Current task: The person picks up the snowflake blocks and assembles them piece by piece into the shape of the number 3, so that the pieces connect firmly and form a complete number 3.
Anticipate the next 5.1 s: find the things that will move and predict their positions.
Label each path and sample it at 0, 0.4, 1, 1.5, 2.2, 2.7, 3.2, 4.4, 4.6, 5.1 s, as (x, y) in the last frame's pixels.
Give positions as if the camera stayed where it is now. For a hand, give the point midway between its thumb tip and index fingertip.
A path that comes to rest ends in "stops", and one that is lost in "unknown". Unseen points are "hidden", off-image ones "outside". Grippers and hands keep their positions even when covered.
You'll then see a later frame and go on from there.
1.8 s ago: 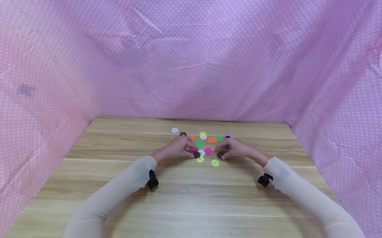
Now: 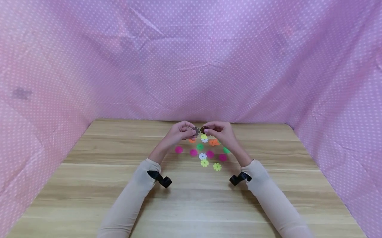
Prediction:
brown snowflake block: (196, 131) (196, 129) (196, 130) (197, 132) (197, 133) (197, 133) (191, 131) (191, 132) (190, 131) (188, 129)
brown snowflake block: (204, 130) (203, 127) (203, 129) (204, 132) (204, 133) (203, 133) (197, 131) (196, 132) (196, 131) (194, 130)
pink snowflake block: (223, 157) (223, 157) (223, 157) (223, 157) (223, 157) (223, 157) (223, 157) (222, 157) (221, 156) (213, 141)
right hand: (203, 129) (203, 127) (203, 130) (203, 133) (203, 135) (202, 135) (200, 136) (219, 161) (218, 160) (212, 141)

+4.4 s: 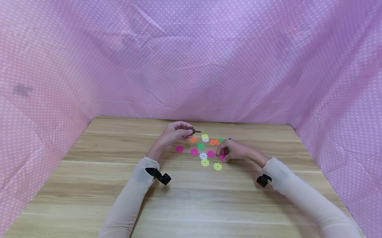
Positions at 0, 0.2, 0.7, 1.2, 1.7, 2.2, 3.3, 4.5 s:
brown snowflake block: (192, 131) (191, 131) (189, 128) (190, 128) (191, 127) (190, 128) hidden (188, 139)
pink snowflake block: (223, 157) (221, 156) (215, 141) (205, 125) (203, 126) (203, 127) (202, 128) (196, 129)
right hand: (219, 161) (219, 160) (213, 141) (204, 124) (202, 125) (202, 127) (202, 127) (208, 148)

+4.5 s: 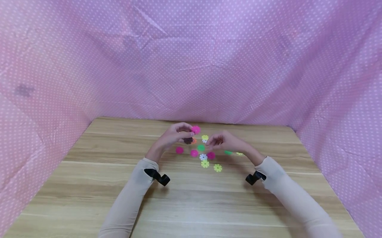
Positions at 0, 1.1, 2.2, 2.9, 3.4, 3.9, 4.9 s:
yellow snowflake block: (218, 168) (215, 167) (201, 131) (198, 130) stops
right hand: (208, 150) (214, 169) (201, 131) (199, 131) stops

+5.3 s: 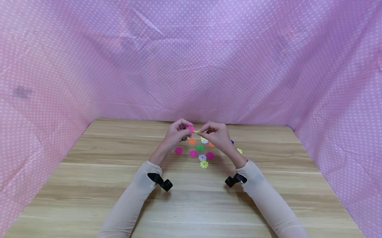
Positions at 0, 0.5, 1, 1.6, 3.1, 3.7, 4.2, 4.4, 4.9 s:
pink snowflake block: (209, 155) (209, 155) (209, 155) (209, 155) (210, 156) (207, 133) stops
right hand: (197, 134) (199, 133) (198, 132) (203, 144) (208, 157) (206, 134) stops

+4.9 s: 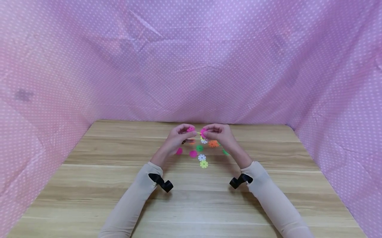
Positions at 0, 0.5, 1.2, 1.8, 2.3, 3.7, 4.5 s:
pink snowflake block: (191, 130) (190, 130) (191, 130) (191, 128) (188, 132) (184, 134) (184, 134)
yellow snowflake block: (198, 133) (197, 134) (198, 134) (199, 131) (195, 135) (189, 130) (190, 130)
pink snowflake block: (204, 133) (203, 133) (203, 134) (203, 132) (200, 135) (195, 127) (195, 128)
yellow snowflake block: (204, 164) (204, 164) (204, 164) (204, 164) (204, 164) (204, 164) (203, 134)
right hand: (202, 132) (202, 132) (202, 133) (203, 130) (200, 134) (202, 166) (202, 133)

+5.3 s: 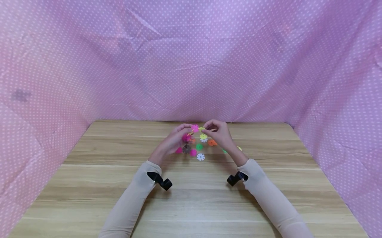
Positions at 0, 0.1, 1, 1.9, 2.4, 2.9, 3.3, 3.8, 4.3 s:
brown snowflake block: (186, 149) (185, 149) (182, 154) (183, 153) (177, 149) stops
brown snowflake block: (186, 144) (185, 144) (182, 148) (183, 147) (177, 143) stops
pink snowflake block: (187, 138) (186, 138) (184, 142) (183, 142) (178, 137) stops
pink snowflake block: (195, 128) (194, 129) (192, 132) (191, 130) (185, 125) stops
yellow snowflake block: (202, 129) (201, 130) (198, 134) (196, 132) (190, 127) stops
white snowflake block: (201, 157) (201, 157) (201, 157) (201, 157) (201, 157) (200, 157) (200, 158) (199, 140) (199, 129)
right hand: (202, 130) (201, 131) (199, 134) (196, 133) (198, 147) (197, 159) (198, 159) (197, 139) (199, 128)

